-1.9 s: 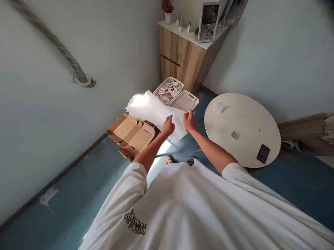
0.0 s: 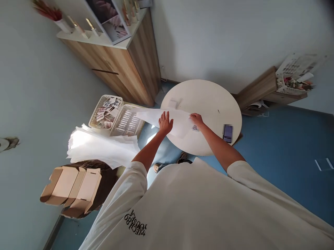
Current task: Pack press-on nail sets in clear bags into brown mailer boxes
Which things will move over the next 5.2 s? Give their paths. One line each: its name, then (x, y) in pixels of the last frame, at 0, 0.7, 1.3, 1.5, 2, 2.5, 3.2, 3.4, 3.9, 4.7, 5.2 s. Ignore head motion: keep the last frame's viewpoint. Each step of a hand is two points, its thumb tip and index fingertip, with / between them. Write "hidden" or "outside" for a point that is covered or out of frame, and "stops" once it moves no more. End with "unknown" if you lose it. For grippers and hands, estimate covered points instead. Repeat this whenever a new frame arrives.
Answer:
white foam wrapping sheet: (170, 119) (189, 114) (188, 113) (192, 112) (207, 113) (206, 116) (203, 114) (203, 114) (203, 113) (205, 110) (205, 110)
small clear pack of press-on nails: (196, 128) (196, 128) (196, 128) (196, 128) (196, 128) (189, 123) (200, 126) (200, 126) (201, 125) hidden hidden
left hand: (172, 120)/(169, 111) (186, 120)/(186, 115) (185, 121)/(186, 117) (187, 121)/(188, 117) (193, 129)/(195, 122) (188, 127)/(188, 120) (197, 128)/(200, 122) (197, 129)/(200, 122) (200, 127)/(200, 120) (197, 121)/(199, 120) (197, 122)/(200, 120)
right hand: (190, 116)/(190, 118) (210, 124)/(210, 123) (193, 122)/(193, 121) (198, 122)/(198, 119) (209, 125)/(212, 121) (210, 133)/(210, 127) (203, 140)/(202, 136) (203, 141)/(202, 137) (204, 137)/(202, 137) (210, 125)/(209, 123) (204, 131)/(201, 126)

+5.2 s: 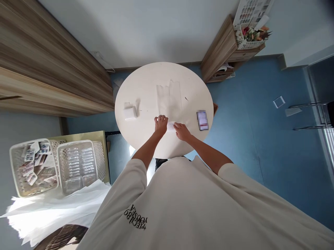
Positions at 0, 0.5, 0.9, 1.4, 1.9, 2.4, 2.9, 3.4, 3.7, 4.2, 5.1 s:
white foam wrapping sheet: (170, 107) (170, 106) (166, 106) (168, 111) (167, 110) (168, 109) (165, 110) (165, 110) (162, 110) stops
left hand: (166, 125)/(169, 120) (169, 132)/(173, 124) (171, 131)/(172, 125) (167, 133)/(167, 132) (161, 128)/(162, 127) (168, 130)/(172, 121) (169, 133)/(172, 123) (168, 131)/(171, 119) (163, 130)/(161, 119) unknown
right hand: (177, 132)/(173, 127) (177, 132)/(172, 125) (176, 129)/(172, 124) (173, 132)/(171, 130) (174, 126)/(176, 122) (178, 125)/(181, 119) (176, 127)/(179, 125) (175, 128)/(173, 125) (171, 132)/(169, 126) (169, 134)/(167, 126) (169, 136)/(164, 127)

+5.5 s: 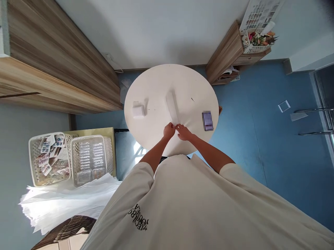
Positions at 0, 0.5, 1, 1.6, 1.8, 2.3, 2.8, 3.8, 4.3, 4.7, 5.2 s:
white foam wrapping sheet: (173, 109) (174, 110) (174, 109) (173, 110) (173, 113) (174, 114) (175, 116) (173, 117) (171, 117) (155, 110) (152, 110)
left hand: (174, 128)/(174, 128) (174, 131)/(177, 128) (172, 132)/(176, 124) (171, 132)/(175, 124) (172, 133)/(174, 127) (171, 128)/(171, 127) (170, 130)/(172, 121) (163, 131)/(161, 126) (152, 136)/(152, 131) (145, 139)/(146, 133) (143, 140)/(146, 132)
right hand: (179, 134)/(174, 128) (182, 132)/(176, 124) (181, 132)/(175, 126) (178, 130)/(173, 125) (178, 131)/(174, 128) (176, 127)/(175, 125) (175, 128)/(174, 123) (175, 121)/(178, 117) (171, 121)/(174, 121) (156, 115)/(159, 115) (157, 114)/(159, 115)

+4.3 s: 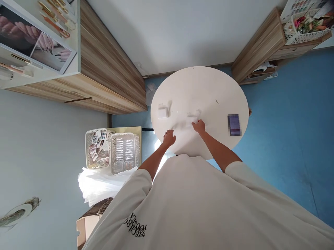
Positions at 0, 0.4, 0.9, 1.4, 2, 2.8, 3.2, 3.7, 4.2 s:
white foam wrapping sheet: (193, 119) (177, 112) (174, 115) stops
brown cardboard mailer box: hidden hidden hidden hidden hidden hidden (121, 236) (117, 235) (113, 242)
left hand: (174, 136)/(174, 131) (167, 139)/(169, 133) (166, 139)/(169, 133) (173, 150)/(174, 143) (175, 180)/(173, 171) (121, 241)/(117, 236) (121, 240)/(118, 237) (118, 244)/(119, 239) outside/(108, 244)
right hand: (193, 123)/(196, 123) (178, 116)/(181, 116) (179, 116)/(181, 116) (191, 141)/(190, 138) (189, 163)/(186, 162) (126, 227)/(124, 228) (120, 231)/(117, 228) (118, 226)/(118, 222) (111, 235)/(112, 230)

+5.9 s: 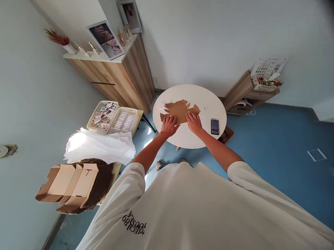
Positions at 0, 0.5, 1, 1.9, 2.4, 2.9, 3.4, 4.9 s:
brown cardboard mailer box: (179, 112) (188, 116) (185, 117) stops
left hand: (179, 125)/(176, 118) (183, 126)/(183, 122) (178, 129)/(179, 125) (179, 128)/(180, 126) (178, 129)/(178, 126) (179, 129)/(179, 127) (179, 129)/(179, 127) (178, 123)/(179, 120)
right hand: (188, 123)/(186, 114) (194, 127)/(192, 120) (188, 131)/(188, 126) (188, 126)/(187, 126) (186, 116)/(187, 113) (183, 120)/(186, 116) (182, 130)/(185, 118) (182, 131)/(185, 118)

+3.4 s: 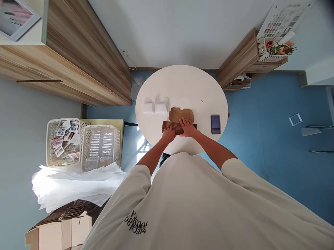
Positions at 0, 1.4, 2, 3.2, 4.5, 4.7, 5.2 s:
left hand: (175, 136)/(175, 132) (173, 130)/(174, 125) (171, 130)/(172, 127) (176, 134)/(179, 124) stops
right hand: (179, 136)/(180, 120) (180, 137)/(180, 120) (179, 137)/(180, 119) (195, 135)/(195, 126) (189, 129)/(189, 132) (189, 129)/(189, 131) (190, 126)/(190, 129)

